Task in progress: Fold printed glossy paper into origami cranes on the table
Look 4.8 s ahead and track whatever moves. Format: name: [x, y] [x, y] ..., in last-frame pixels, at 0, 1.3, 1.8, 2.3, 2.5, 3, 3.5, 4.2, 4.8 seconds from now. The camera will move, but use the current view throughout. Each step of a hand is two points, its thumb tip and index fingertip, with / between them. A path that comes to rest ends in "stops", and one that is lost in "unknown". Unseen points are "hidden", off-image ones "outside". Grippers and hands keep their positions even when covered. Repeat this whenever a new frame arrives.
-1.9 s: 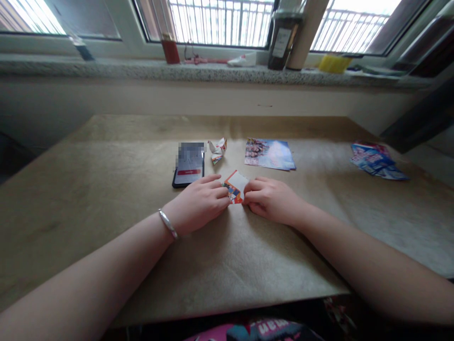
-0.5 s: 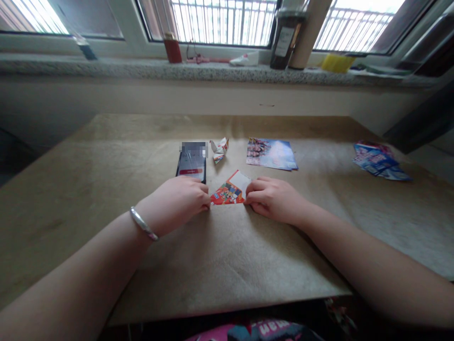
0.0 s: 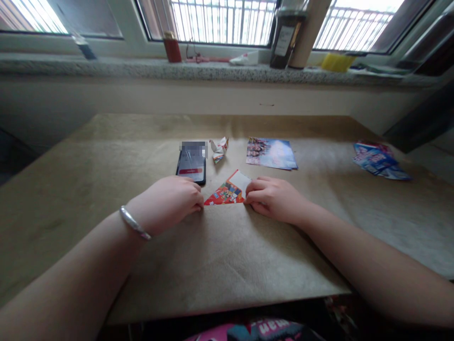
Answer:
colorful printed glossy paper sheet: [236, 190] [236, 189] [236, 191] [239, 197] [242, 195] [240, 195] [239, 201] stops
left hand: [198, 204]/[195, 213] [226, 206]/[227, 200] [231, 215]/[241, 203] [228, 209]/[234, 193] [227, 206]/[237, 194] [230, 213]/[237, 199] [234, 218]/[239, 198] [235, 214]/[235, 199] [235, 211]/[241, 196]
right hand: [252, 201]/[248, 206] [253, 190]/[254, 187] [248, 195]/[243, 184] [252, 191]/[244, 188] [249, 194]/[243, 184] [250, 203]/[242, 190] [249, 203]/[237, 197] [245, 218]/[242, 201] [247, 209]/[245, 209]

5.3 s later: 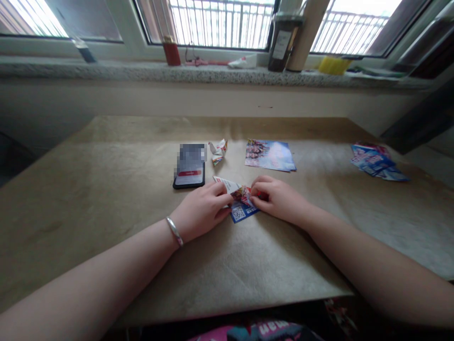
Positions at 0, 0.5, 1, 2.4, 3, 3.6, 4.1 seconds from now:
colorful printed glossy paper sheet: [240, 200] [244, 195] [250, 194] [241, 201] [236, 197] stops
left hand: [231, 207]/[229, 208] [234, 216]/[233, 213] [237, 223]/[243, 206] [219, 211]/[228, 201] [223, 215]/[234, 205] [221, 214]/[227, 208] [235, 226]/[234, 214]
right hand: [252, 199]/[254, 202] [261, 184]/[263, 188] [269, 176]/[272, 182] [256, 223]/[241, 202] [250, 218]/[241, 207] [251, 214]/[246, 211] [251, 212]/[248, 211]

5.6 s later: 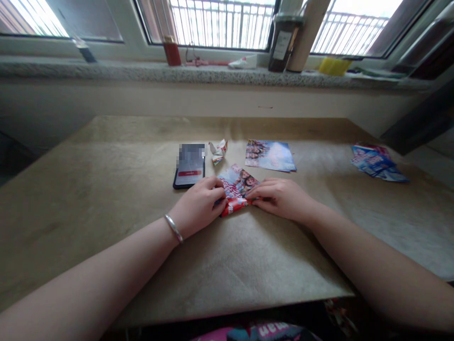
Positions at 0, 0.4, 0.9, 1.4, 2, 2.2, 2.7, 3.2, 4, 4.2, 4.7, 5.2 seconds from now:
left hand: [228, 199]/[225, 202] [225, 197]/[221, 199] [232, 207]/[236, 204] [230, 210]/[232, 203] [230, 208]/[230, 203] [230, 208]/[229, 203] [230, 208]/[229, 202] [232, 211]/[234, 198] [234, 210]/[237, 198] [236, 216]/[239, 197] [239, 220]/[242, 198] [238, 222]/[244, 201]

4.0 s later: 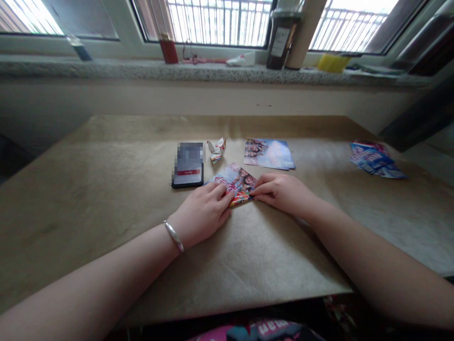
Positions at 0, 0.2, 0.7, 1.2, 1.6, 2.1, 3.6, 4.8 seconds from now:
left hand: [232, 210]/[235, 197] [235, 216]/[238, 196] [238, 219]/[240, 197] [236, 221]/[242, 201] [234, 223]/[244, 202] [231, 219]/[241, 206] stops
right hand: [255, 197]/[251, 197] [255, 196]/[251, 197] [255, 197]/[252, 198] [254, 198]/[250, 200] [251, 203]/[243, 206] [249, 204]/[243, 206] [268, 196]/[263, 202] [281, 192]/[276, 198]

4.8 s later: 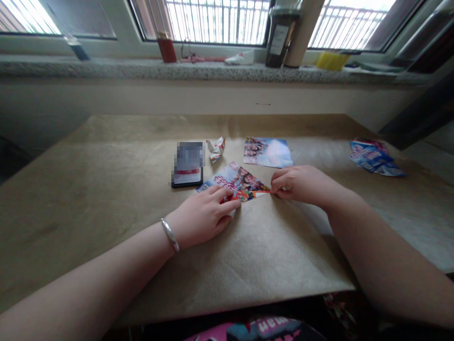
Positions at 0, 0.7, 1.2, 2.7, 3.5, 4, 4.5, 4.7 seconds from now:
colorful printed glossy paper sheet: [236, 184] [236, 183] [235, 183] [235, 184] [233, 187] [233, 187] [237, 185] [243, 191]
left hand: [230, 216]/[241, 206] [231, 215]/[241, 205] [235, 212]/[243, 205] [233, 207]/[233, 208] [221, 211]/[223, 217] [218, 213]/[217, 220] [225, 210]/[237, 203] [227, 209]/[239, 205]
right hand: [281, 190]/[277, 196] [272, 189]/[267, 192] [251, 200]/[249, 204] [249, 201]/[246, 204] [251, 201]/[246, 204] [252, 201]/[248, 205] [259, 197]/[255, 201] [258, 191]/[253, 192]

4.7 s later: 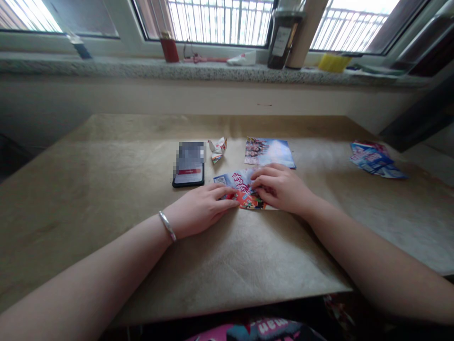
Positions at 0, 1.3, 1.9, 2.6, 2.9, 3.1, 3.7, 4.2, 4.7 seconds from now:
colorful printed glossy paper sheet: [245, 190] [248, 187] [248, 191] [248, 191] [248, 191] [247, 191] [253, 190] [252, 189] [255, 187]
left hand: [228, 208]/[240, 204] [236, 222]/[251, 213] [235, 217]/[244, 202] [232, 213]/[239, 198] [233, 212]/[239, 199] [233, 213]/[236, 202] [233, 207]/[240, 203] [232, 207]/[241, 201] [232, 214]/[245, 199]
right hand: [260, 190]/[254, 191] [257, 191]/[260, 175] [259, 189]/[259, 179] [268, 210]/[258, 191] [271, 206]/[261, 201] [271, 202]/[264, 205] [268, 197]/[269, 202] [261, 190]/[262, 193] [265, 186]/[267, 189]

